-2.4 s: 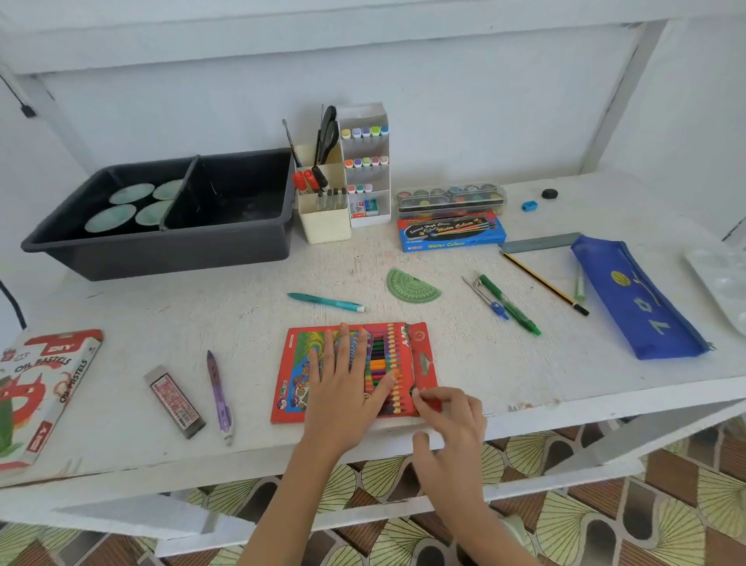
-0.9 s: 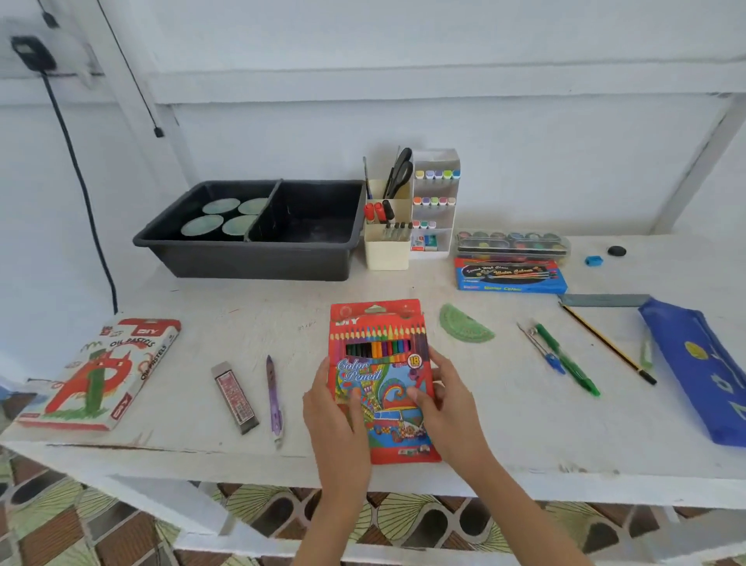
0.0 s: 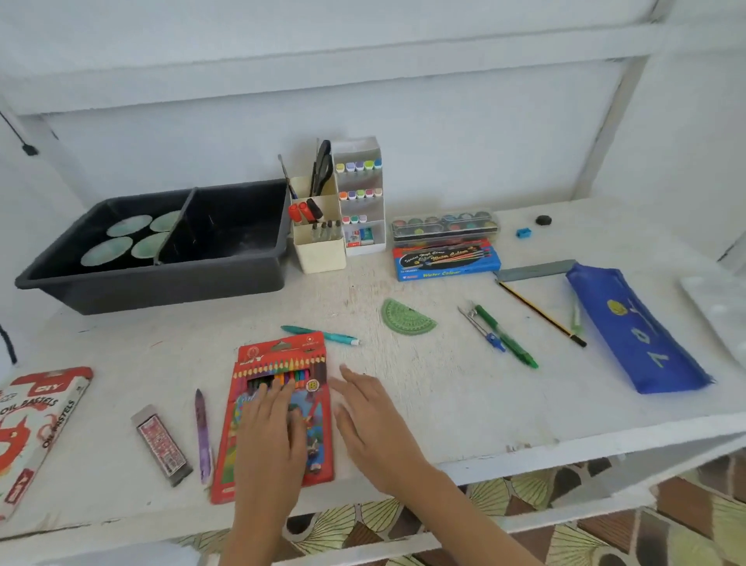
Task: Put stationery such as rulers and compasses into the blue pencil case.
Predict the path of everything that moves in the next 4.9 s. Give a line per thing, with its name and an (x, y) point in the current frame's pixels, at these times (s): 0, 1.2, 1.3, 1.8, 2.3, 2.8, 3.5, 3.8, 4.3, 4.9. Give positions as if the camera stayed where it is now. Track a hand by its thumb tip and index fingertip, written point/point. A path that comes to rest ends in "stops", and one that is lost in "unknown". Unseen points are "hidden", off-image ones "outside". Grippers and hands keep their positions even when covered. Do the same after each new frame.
red colored pencil box: (277, 411) hidden hidden (463, 286) stops
blue mesh pencil case: (635, 328) (641, 326) (641, 323) (653, 260) (638, 284) (626, 267) (503, 248) (508, 251) (478, 259) (487, 268)
pale green pen: (576, 314) (576, 314) (576, 314) (576, 314) (576, 314) (576, 314) (583, 275) (562, 184) (477, 268) (482, 276)
yellow and black pencil: (541, 313) (541, 313) (541, 313) (541, 313) (541, 313) (541, 313) (541, 313) (541, 313) (528, 300) (495, 243)
left hand: (297, 408)/(286, 382) (600, 254)/(584, 255) (595, 248)/(579, 258) (548, 214)/(570, 222) (578, 279)/(572, 258) (539, 291)/(566, 258) (453, 278)/(446, 236) (466, 278)/(456, 236) (436, 288)/(419, 249) (450, 293)/(438, 249)
right hand: (333, 395)/(326, 367) (672, 340)/(669, 340) (672, 336)/(665, 333) (706, 267)/(669, 259) (651, 289)/(636, 294) (647, 289)/(618, 253) (569, 274)/(575, 260) (546, 208)/(536, 189) (530, 300)/(530, 294) (499, 243)/(488, 242)

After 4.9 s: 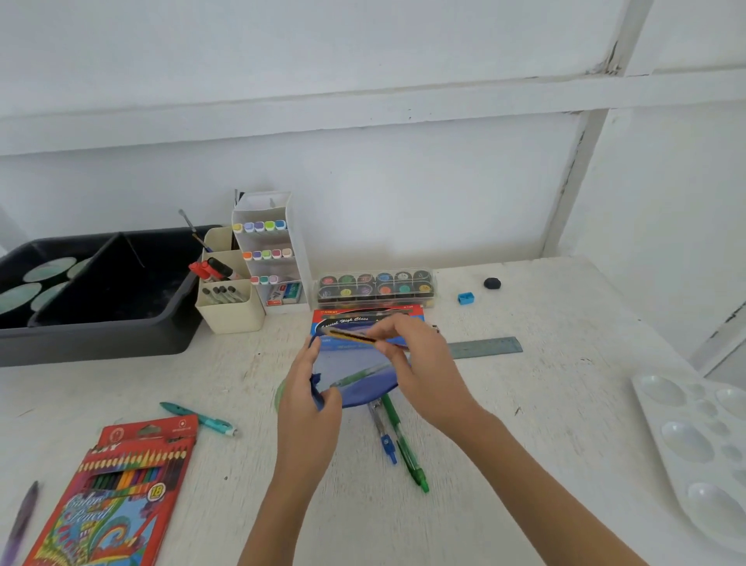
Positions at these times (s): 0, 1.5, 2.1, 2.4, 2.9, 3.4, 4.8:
blue mesh pencil case: (356, 370) (420, 301) (424, 292) (425, 290) (417, 296) (382, 317) (281, 404)
metal ruler: (478, 348) (423, 300) (423, 294) (430, 287) (424, 293) (392, 318) (288, 404)
small blue sharpener: (466, 299) (467, 293) (400, 308) (386, 303) (383, 309) hidden hidden
small black eraser: (492, 284) (492, 284) (492, 284) (481, 270) (458, 239) hidden hidden
dark green pen: (404, 443) (404, 443) (404, 443) (404, 443) (404, 443) (404, 443) (297, 408)
blue and silver compass: (384, 434) (384, 434) (384, 434) (384, 434) (384, 434) (384, 434) (379, 411)
left hand: (328, 388)/(319, 334) (383, 315)/(382, 269) (396, 309)/(396, 265) (388, 308)/(390, 264) (385, 314)/(385, 269) (345, 343)/(332, 292) (246, 436)/(211, 389)
right hand: (379, 337)/(365, 335) (488, 292)/(467, 280) (418, 259)/(416, 257) (492, 260)/(484, 253) (454, 243)/(459, 230) (439, 348)/(433, 344) (387, 415)/(390, 396)

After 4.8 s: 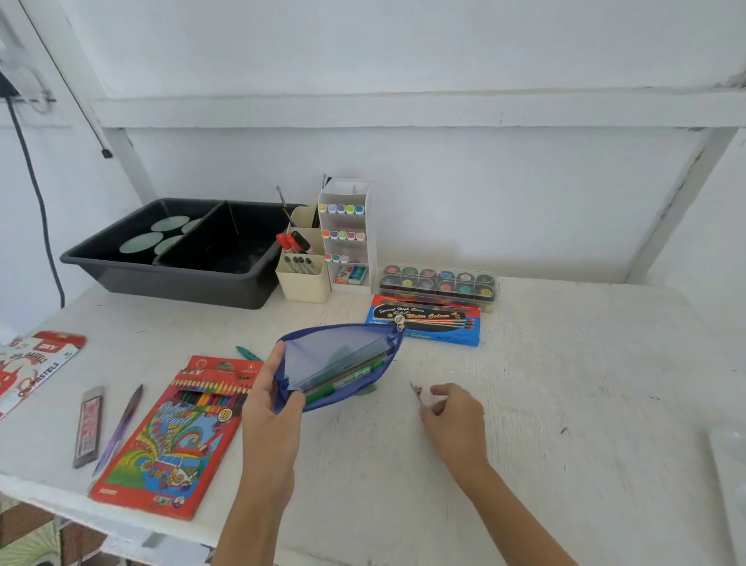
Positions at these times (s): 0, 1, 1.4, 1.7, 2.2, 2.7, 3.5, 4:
blue mesh pencil case: (336, 365) (269, 390) (244, 400) (240, 381) (129, 367) (121, 369) (113, 334) (94, 341)
metal ruler: (344, 363) (278, 385) (256, 397) hidden hidden hidden hidden hidden
dark green pen: (344, 380) (288, 406) (270, 411) hidden hidden hidden hidden hidden
blue and silver compass: (420, 397) (284, 399) (262, 408) hidden hidden hidden hidden hidden
green protractor: (366, 389) (349, 369) (362, 320) (252, 387) (130, 379) (116, 381) hidden hidden
teal mechanical pencil: (248, 354) (248, 354) (248, 354) (248, 354) (248, 354) (188, 314) (110, 339) (85, 354)
purple mechanical pencil: (119, 428) (119, 428) (119, 428) (119, 428) (119, 428) (119, 428) (126, 435) (71, 329)
left hand: (303, 385)/(282, 339) (228, 416)/(205, 365) (199, 428)/(172, 382) (219, 399)/(196, 351) (80, 376)/(70, 334) (77, 374)/(76, 340) (67, 344)/(65, 313) (66, 354)/(64, 322)
right hand: (427, 402)/(433, 386) (332, 380)/(360, 353) (355, 332)/(360, 320) (260, 370)/(249, 357) (276, 330)/(268, 319) (220, 337)/(206, 325) (115, 404)/(126, 383) (74, 316)/(72, 302)

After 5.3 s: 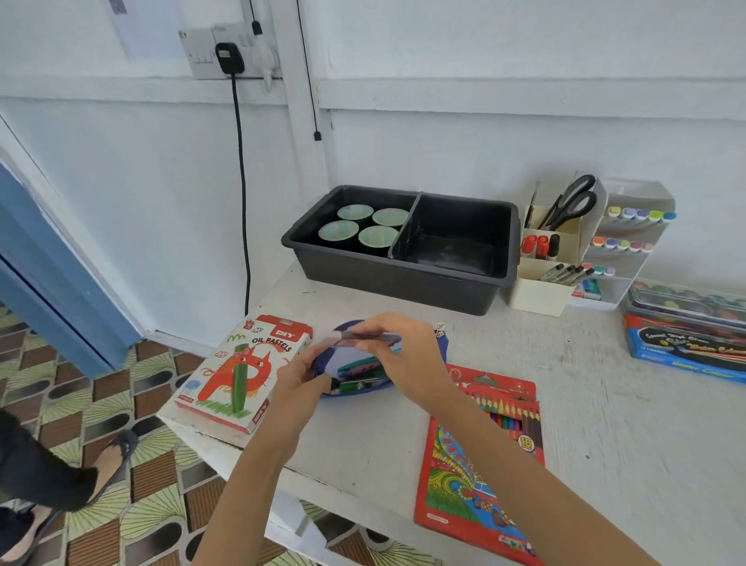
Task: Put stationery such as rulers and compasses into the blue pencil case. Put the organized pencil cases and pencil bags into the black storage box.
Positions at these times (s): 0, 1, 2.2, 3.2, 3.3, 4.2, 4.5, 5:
blue mesh pencil case: (364, 359) (336, 365) (350, 397) hidden hidden hidden hidden (395, 361)
pencil lead case: (364, 340) (347, 374) hidden hidden hidden hidden hidden hidden
blue and red watercolor box: (688, 348) (688, 348) (688, 348) (693, 356) (700, 356) outside outside outside
clear case of paint pots: (688, 305) (688, 305) (688, 305) (688, 305) (688, 305) (708, 312) (718, 321) (736, 291)
left hand: (327, 380)/(336, 339) (426, 338)/(422, 335) (332, 376)/(329, 374) (668, 334)/(630, 313) (669, 334)/(632, 311) outside/(733, 290) outside/(739, 297) outside/(732, 244)
right hand: (366, 335)/(353, 330) (427, 359)/(418, 355) (432, 344)/(423, 335) outside outside outside outside outside

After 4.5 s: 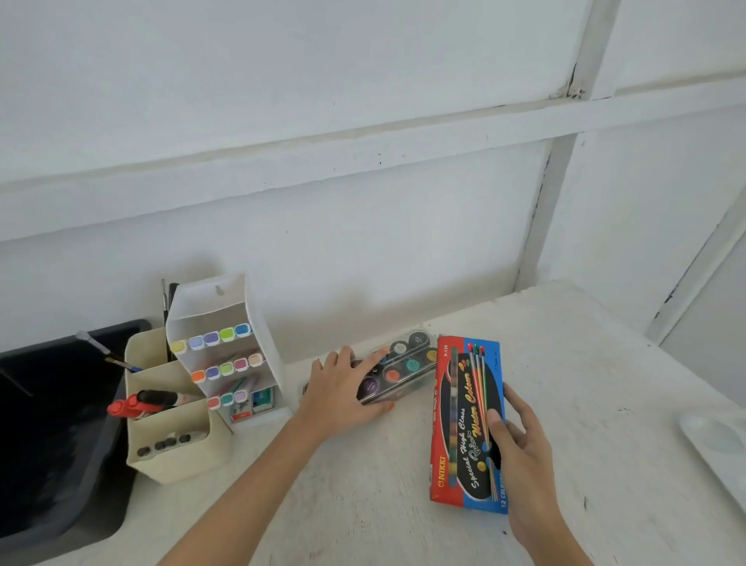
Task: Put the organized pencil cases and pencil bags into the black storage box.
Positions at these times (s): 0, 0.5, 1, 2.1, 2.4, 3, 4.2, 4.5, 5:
blue and red watercolor box: (470, 424) (413, 443) outside (67, 433) (80, 439) (54, 446) outside outside hidden
clear case of paint pots: (379, 375) (302, 431) outside (48, 429) (45, 430) (35, 431) (35, 421) stops
left hand: (398, 399)/(383, 344) (319, 485)/(255, 393) outside (54, 446)/(6, 425) (52, 454)/(4, 426) (26, 452)/(25, 447) outside outside outside
right hand: (490, 410)/(500, 387) (444, 425)/(440, 396) (45, 475)/(57, 414) (89, 439)/(109, 404) (103, 449)/(115, 414) (68, 436)/(81, 427) outside outside outside/(14, 406)

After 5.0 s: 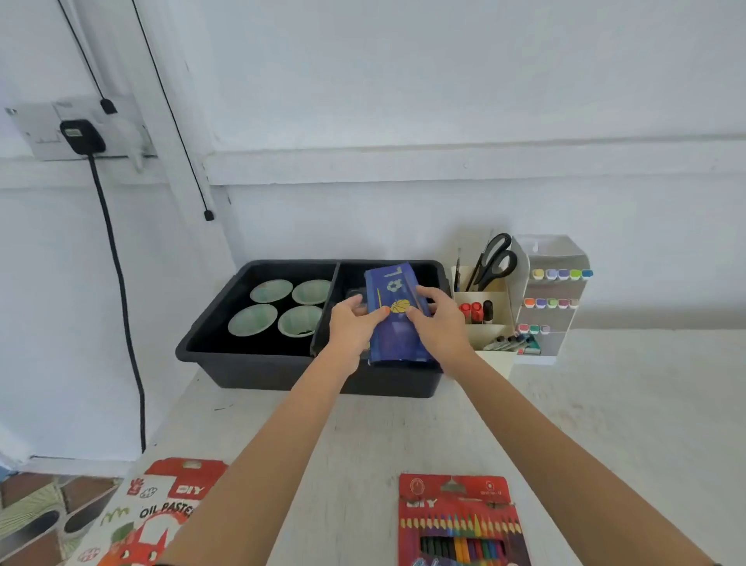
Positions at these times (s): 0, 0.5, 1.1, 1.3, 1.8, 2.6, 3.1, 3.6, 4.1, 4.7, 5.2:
red colored pencil box: (460, 525) (460, 525) (460, 525) (460, 525) outside (383, 522) (308, 491) (361, 448) (410, 306) (396, 359) (397, 363)
oil pastels box: (146, 519) (146, 519) (146, 519) (146, 519) (146, 519) (146, 519) (178, 523) (202, 472) (333, 292) (391, 319) (381, 325)
left hand: (388, 305)/(369, 296) (394, 331)/(392, 318) (380, 301)/(387, 289) (377, 338)/(387, 325) outside/(399, 553) outside/(188, 565) outside/(74, 563) (135, 506)/(115, 451) (297, 280)/(271, 260) (375, 297)/(350, 285) (384, 312)/(358, 293)
right hand: (406, 303)/(418, 284) (411, 330)/(416, 316) (405, 314)/(401, 297) (418, 331)/(404, 324) outside/(522, 539) outside/(418, 516) (305, 514)/(315, 479) (359, 454)/(368, 425) (411, 296)/(430, 277) (406, 297)/(397, 306) (398, 308)/(406, 303)

